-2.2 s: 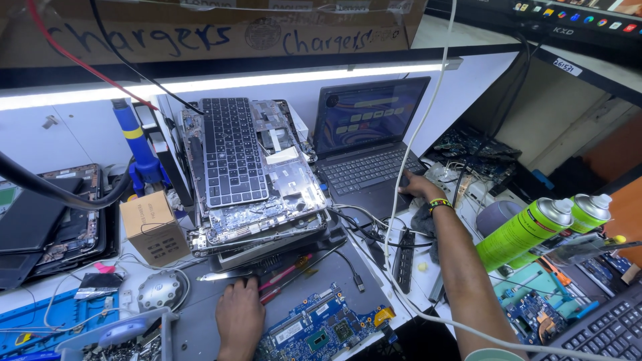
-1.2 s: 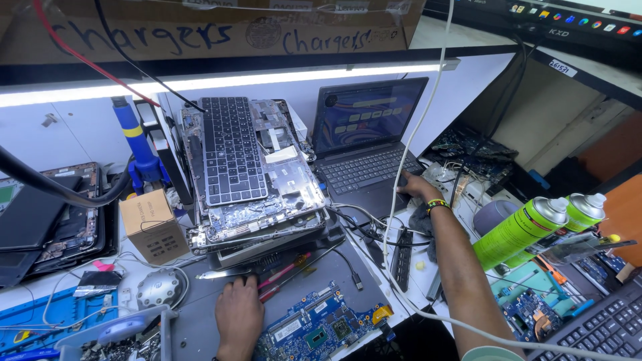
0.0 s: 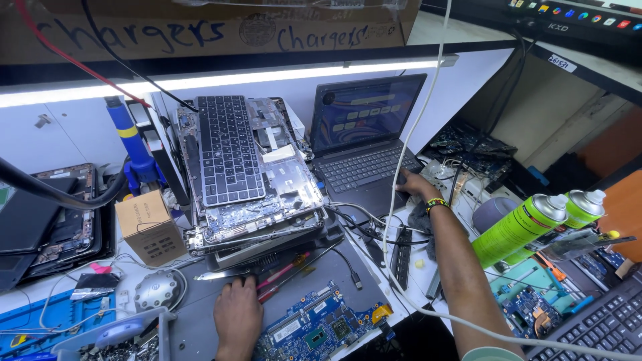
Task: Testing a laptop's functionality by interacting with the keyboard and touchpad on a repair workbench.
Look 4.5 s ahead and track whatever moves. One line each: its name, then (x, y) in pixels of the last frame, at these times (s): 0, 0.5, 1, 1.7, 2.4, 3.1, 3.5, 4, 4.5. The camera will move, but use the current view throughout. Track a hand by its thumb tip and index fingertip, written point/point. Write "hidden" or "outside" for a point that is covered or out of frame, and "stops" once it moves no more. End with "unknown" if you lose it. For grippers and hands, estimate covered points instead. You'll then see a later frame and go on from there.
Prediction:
right hand: (394, 189)/(397, 166) (393, 189)/(397, 168) (393, 186)/(398, 168) (393, 186)/(398, 169) (368, 196)/(381, 180) (362, 201)/(373, 189) (359, 203)/(372, 188) (359, 203)/(372, 191) (365, 200)/(379, 194)

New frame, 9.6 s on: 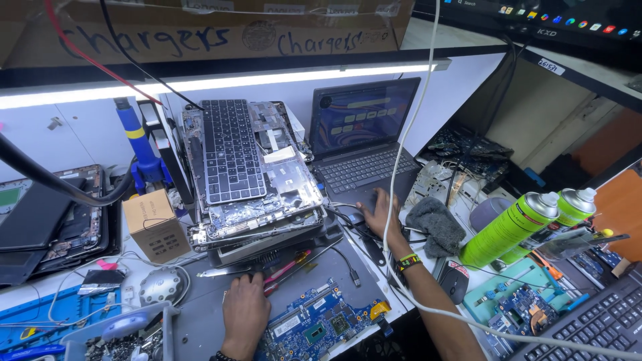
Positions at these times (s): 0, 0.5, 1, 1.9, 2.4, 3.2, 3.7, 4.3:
left hand: (255, 296)/(258, 287) (267, 285)/(260, 287) stops

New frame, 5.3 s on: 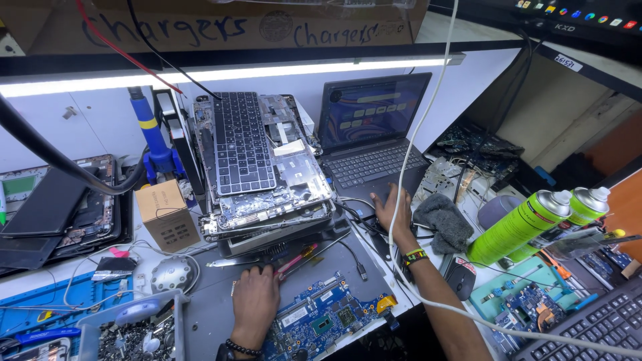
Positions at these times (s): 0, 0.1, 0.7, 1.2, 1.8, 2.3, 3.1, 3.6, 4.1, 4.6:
right hand: (372, 193)/(390, 183) (373, 193)/(390, 183) (373, 194)/(390, 183) (372, 193)/(390, 184) (392, 173)/(405, 164) (400, 186)/(406, 170) (406, 181)/(403, 169) (404, 176)/(405, 169) stops

